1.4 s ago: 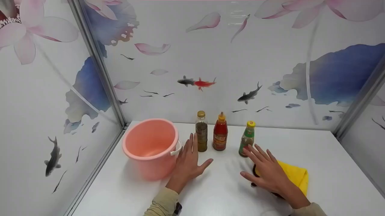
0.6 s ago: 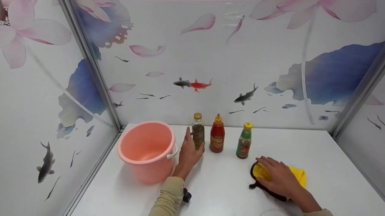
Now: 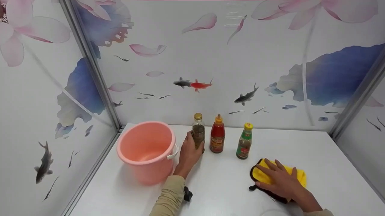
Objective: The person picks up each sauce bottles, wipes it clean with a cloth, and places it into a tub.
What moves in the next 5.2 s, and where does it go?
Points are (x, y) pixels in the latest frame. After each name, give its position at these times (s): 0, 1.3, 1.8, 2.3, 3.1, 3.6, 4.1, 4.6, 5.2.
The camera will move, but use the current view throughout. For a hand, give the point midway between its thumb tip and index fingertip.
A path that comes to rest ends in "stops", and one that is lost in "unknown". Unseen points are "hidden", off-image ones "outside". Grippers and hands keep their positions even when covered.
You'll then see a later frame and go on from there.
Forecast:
clear oil bottle with gold cap: (199, 134) (199, 137) (204, 141) (212, 148) (224, 157) (220, 153) (219, 151) (228, 156) (220, 147)
yellow cloth with black edging: (279, 179) (271, 176) (260, 168) (248, 156) (237, 152) (231, 152) (229, 153) (238, 150) (233, 153)
left hand: (201, 136) (202, 139) (208, 142) (216, 149) (227, 157) (224, 153) (221, 150) (228, 154) (221, 148)
right hand: (257, 174) (263, 161) (257, 151) (249, 141) (237, 140) (229, 147) (229, 146) (238, 142) (233, 144)

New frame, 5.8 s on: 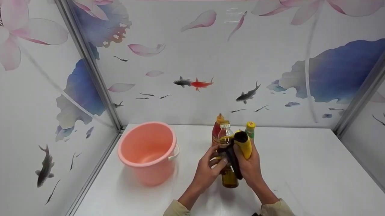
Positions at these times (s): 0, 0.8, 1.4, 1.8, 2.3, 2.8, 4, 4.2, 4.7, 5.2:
clear oil bottle with gold cap: (227, 155) (224, 151) (223, 151) (228, 156) (227, 155) (221, 150) (224, 152) (221, 150) (221, 151) (227, 155)

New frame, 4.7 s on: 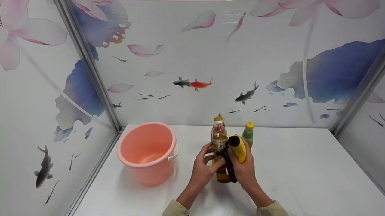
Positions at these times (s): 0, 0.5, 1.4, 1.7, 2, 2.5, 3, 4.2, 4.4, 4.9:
clear oil bottle with gold cap: (221, 151) (226, 155) (220, 149) (221, 150) (223, 153) (225, 156) (222, 152) (225, 159) (225, 159) (222, 153)
left hand: (222, 150) (227, 152) (221, 148) (222, 149) (223, 151) (227, 152) (223, 151) (229, 156) (228, 155) (223, 152)

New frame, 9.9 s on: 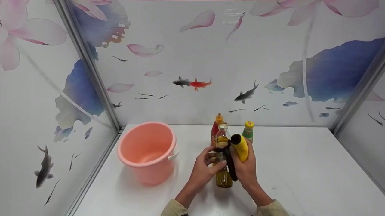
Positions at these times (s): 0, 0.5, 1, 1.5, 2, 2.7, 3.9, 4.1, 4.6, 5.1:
clear oil bottle with gold cap: (223, 156) (218, 150) (220, 152) (223, 158) (223, 156) (219, 153) (219, 155) (216, 153) (221, 159) (224, 161)

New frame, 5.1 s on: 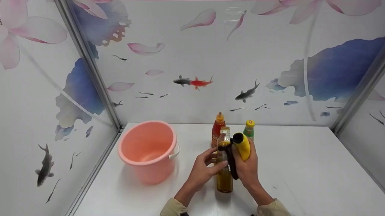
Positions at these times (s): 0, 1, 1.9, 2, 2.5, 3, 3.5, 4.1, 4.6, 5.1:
clear oil bottle with gold cap: (224, 160) (202, 135) (158, 116) (157, 118) (164, 133) (165, 137) (164, 141) stops
yellow cloth with black edging: (238, 153) (236, 158) (250, 160) (251, 160) (250, 161) (250, 161) (250, 161) (252, 160) (255, 161) (257, 161)
left hand: (226, 153) (204, 132) (160, 113) (160, 115) (168, 127) (169, 129) (170, 132) (173, 122) (201, 124) (214, 131)
right hand: (238, 142) (242, 145) (258, 147) (258, 147) (257, 147) (257, 147) (258, 147) (260, 146) (263, 146) (265, 147)

